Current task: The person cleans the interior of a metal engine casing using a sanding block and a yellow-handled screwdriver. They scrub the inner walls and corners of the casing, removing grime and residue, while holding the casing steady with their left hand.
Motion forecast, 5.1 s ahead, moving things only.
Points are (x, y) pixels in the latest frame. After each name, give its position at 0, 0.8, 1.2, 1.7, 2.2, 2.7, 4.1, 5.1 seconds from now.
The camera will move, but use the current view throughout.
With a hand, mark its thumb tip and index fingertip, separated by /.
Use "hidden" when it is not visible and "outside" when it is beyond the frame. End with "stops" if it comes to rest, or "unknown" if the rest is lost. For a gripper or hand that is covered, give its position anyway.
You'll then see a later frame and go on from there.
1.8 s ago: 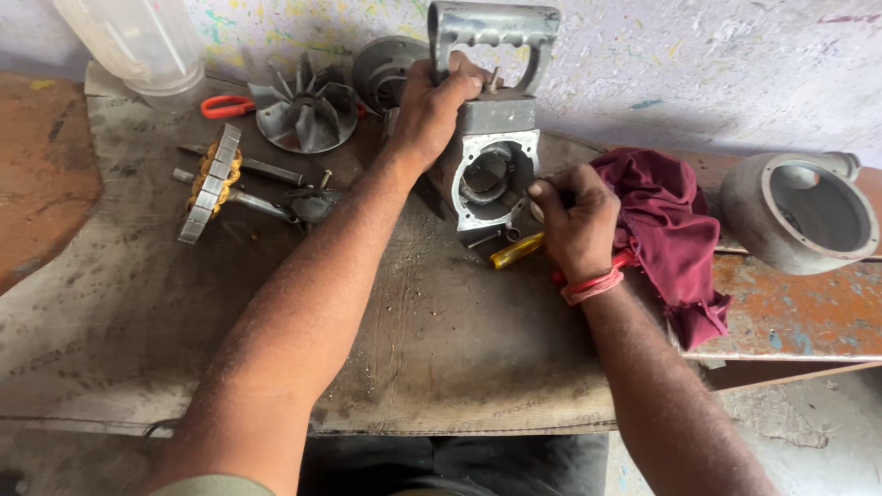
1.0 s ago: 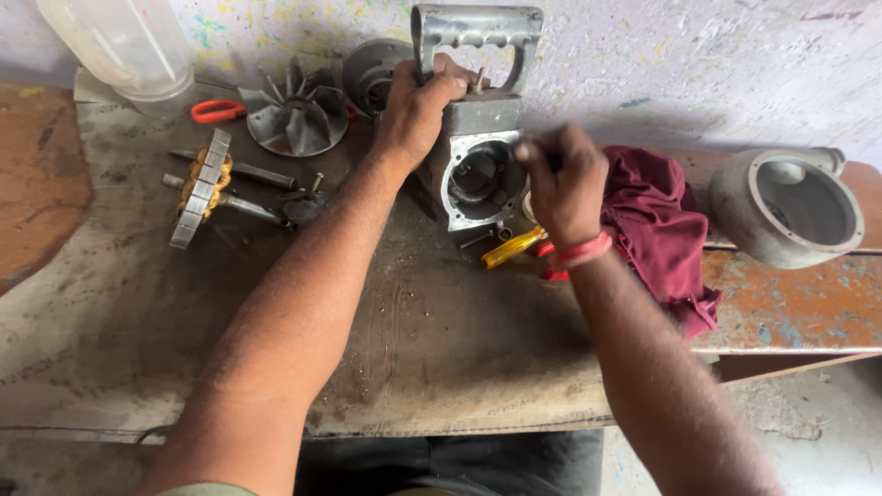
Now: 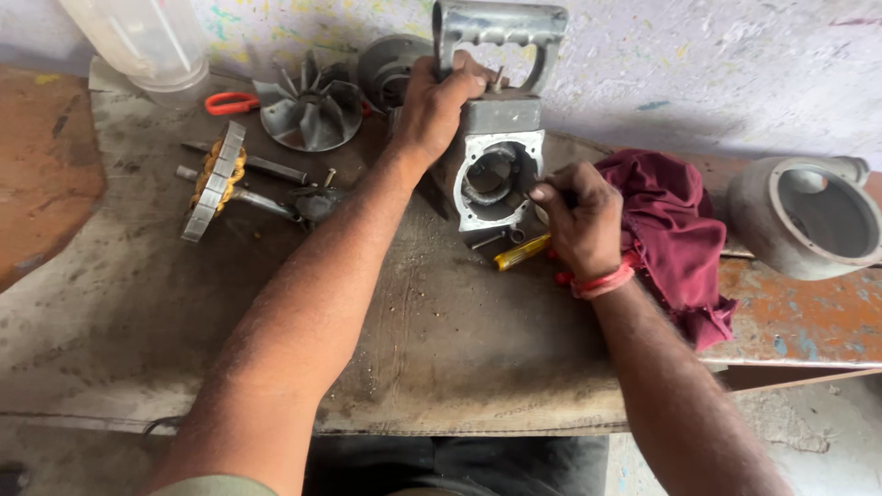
grey metal engine casing with handle: (498, 141) (499, 136) (500, 138) (517, 134) (517, 134) (514, 135) (532, 134) (509, 136)
reddish-brown sandpaper piece: (562, 198) (575, 147) (572, 146) (602, 105) (569, 141) (512, 111) (539, 101) (490, 193)
left hand: (472, 80)/(477, 85) (474, 77)/(478, 78) (474, 81)/(483, 88) (474, 51)/outside (578, 171)/(570, 79) (526, 99)/(526, 40) (536, 126)/(542, 109) (495, 197)/(483, 189)
right hand: (532, 177)/(552, 181) (538, 141)/(562, 145) (538, 137)/(558, 143) (625, 90)/(632, 76) (587, 142)/(595, 129) (589, 95)/(568, 86) (576, 108)/(542, 103) (567, 111)/(540, 115)

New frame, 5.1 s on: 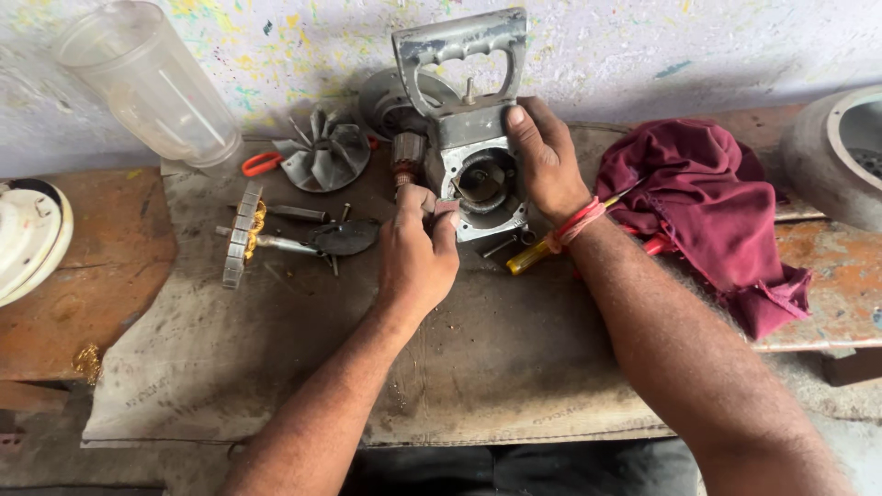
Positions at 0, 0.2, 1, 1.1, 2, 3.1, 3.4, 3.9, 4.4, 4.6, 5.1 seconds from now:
reddish-brown sandpaper piece: (446, 208) (446, 186) (447, 227) (445, 196) (440, 238) (432, 253) (439, 198) (441, 144) (451, 134) (441, 244) (440, 237)
left hand: (454, 211)/(438, 206) (449, 156)/(437, 160) (450, 185)/(434, 198) (447, 155)/(429, 170) (444, 198)/(429, 208) (439, 203)/(421, 214) (441, 152)/(420, 163) (448, 148)/(430, 153) (448, 142)/(434, 147) (446, 198)/(428, 207) (445, 194)/(427, 202)

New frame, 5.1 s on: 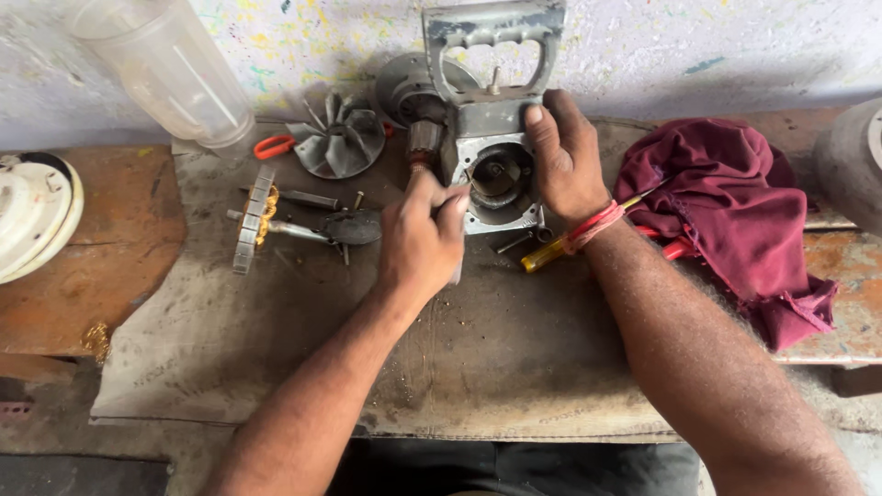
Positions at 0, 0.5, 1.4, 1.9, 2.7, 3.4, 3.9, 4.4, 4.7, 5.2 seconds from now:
grey metal engine casing with handle: (496, 139) (492, 143) (491, 145) (491, 145) (481, 129) (481, 124) (486, 129) (491, 131) (483, 132) (482, 131)
reddish-brown sandpaper piece: (458, 234) (454, 241) (419, 141) (572, 72) (542, 69) (503, 126) (528, 138) (550, 149) (510, 127) (496, 124)
left hand: (464, 189)/(446, 197) (461, 194)/(442, 205) (412, 120)/(394, 133) (450, 61)/(419, 37) (438, 68)/(451, 74) (448, 76)/(466, 104) (453, 77)/(471, 100) (455, 79)/(467, 107) (456, 81)/(463, 114) (454, 79)/(467, 107)
right hand: (534, 113)/(530, 116) (532, 115)/(533, 121) (533, 110)/(552, 86) (565, 102)/(579, 85) (547, 78)/(546, 57) (490, 159)/(485, 126) (502, 151)/(497, 123) (540, 152)/(550, 133) (517, 147)/(518, 126) (493, 157)/(485, 138)

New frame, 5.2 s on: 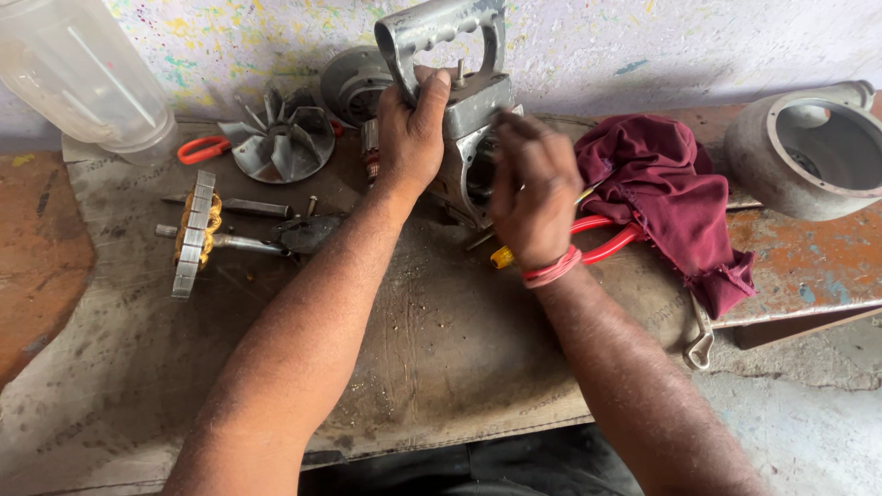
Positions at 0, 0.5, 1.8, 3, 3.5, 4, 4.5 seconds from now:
reddish-brown sandpaper piece: (504, 121) (464, 145) (507, 136) (484, 144) (492, 139) (500, 124) (489, 140)
left hand: (442, 76)/(448, 105) (440, 77)/(452, 91) (438, 77)/(453, 84) (438, 79)/(443, 107) (437, 79)/(449, 96) stops
right hand: (498, 154)/(494, 135) (489, 167)/(482, 151) (497, 161)/(494, 152) (488, 158)/(482, 139) stops

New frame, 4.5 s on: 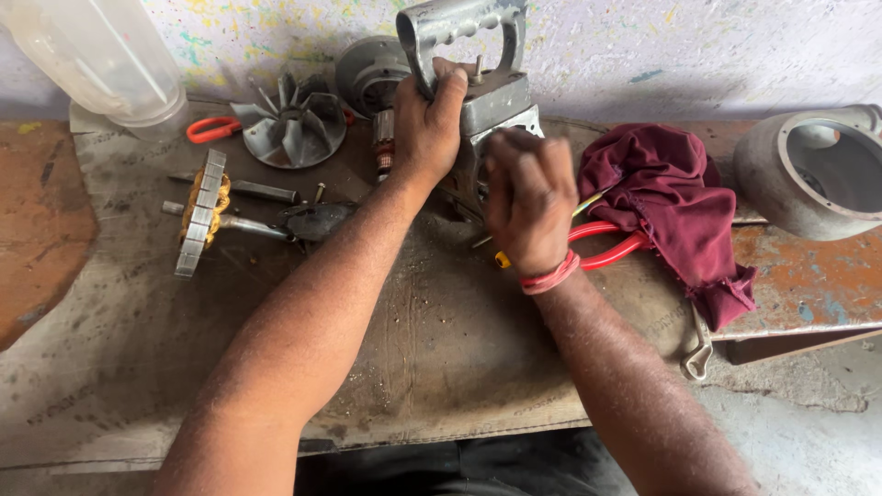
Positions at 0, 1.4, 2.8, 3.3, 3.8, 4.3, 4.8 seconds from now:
reddish-brown sandpaper piece: (510, 136) (545, 129) (495, 144) (490, 146) (505, 136) (518, 129) (532, 124)
right hand: (508, 150)/(507, 132) (534, 139)/(537, 126) (501, 151)/(499, 133) (499, 153)/(499, 137) (503, 152)/(502, 132) (504, 147)/(504, 132) (509, 147)/(509, 130)

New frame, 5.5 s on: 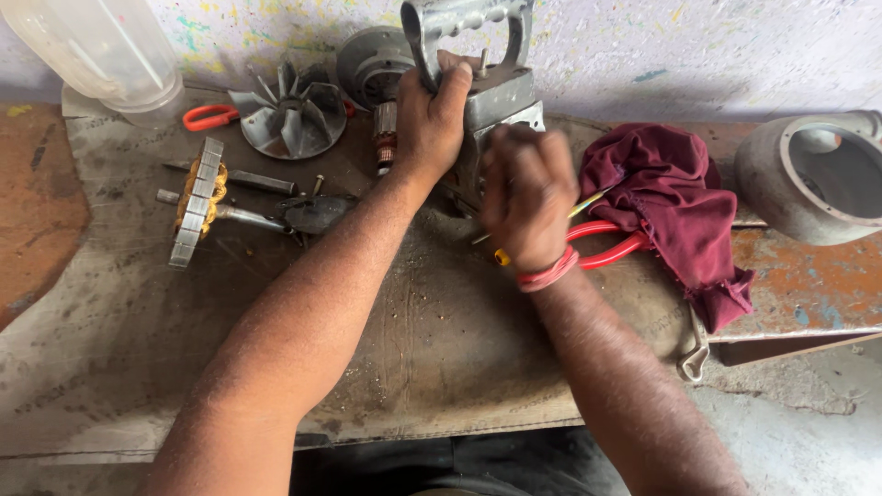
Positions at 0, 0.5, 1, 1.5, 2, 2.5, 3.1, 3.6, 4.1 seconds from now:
grey metal engine casing with handle: (495, 120) (493, 124) (493, 119) (496, 121) (493, 120) (494, 118) (499, 128) (493, 114) (473, 80)
reddish-brown sandpaper piece: (507, 132) (503, 140) (504, 135) (536, 122) (539, 117) (532, 128) (587, 134) (577, 152) (540, 141)
left hand: (463, 69)/(470, 92) (463, 71)/(465, 99) (461, 69)/(471, 83) (462, 70)/(475, 82) (461, 72)/(472, 86) (463, 65)/(469, 87) (465, 81)/(476, 81) (444, 47)/(455, 65) (411, 32)/(401, 41)
right hand: (507, 145)/(510, 130) (506, 147)/(507, 133) (508, 145)/(509, 127) (512, 139)/(514, 125) (511, 141)/(510, 130) (531, 141)/(535, 136) (584, 136)/(579, 130) (563, 144)/(567, 133) (546, 158)/(548, 135)

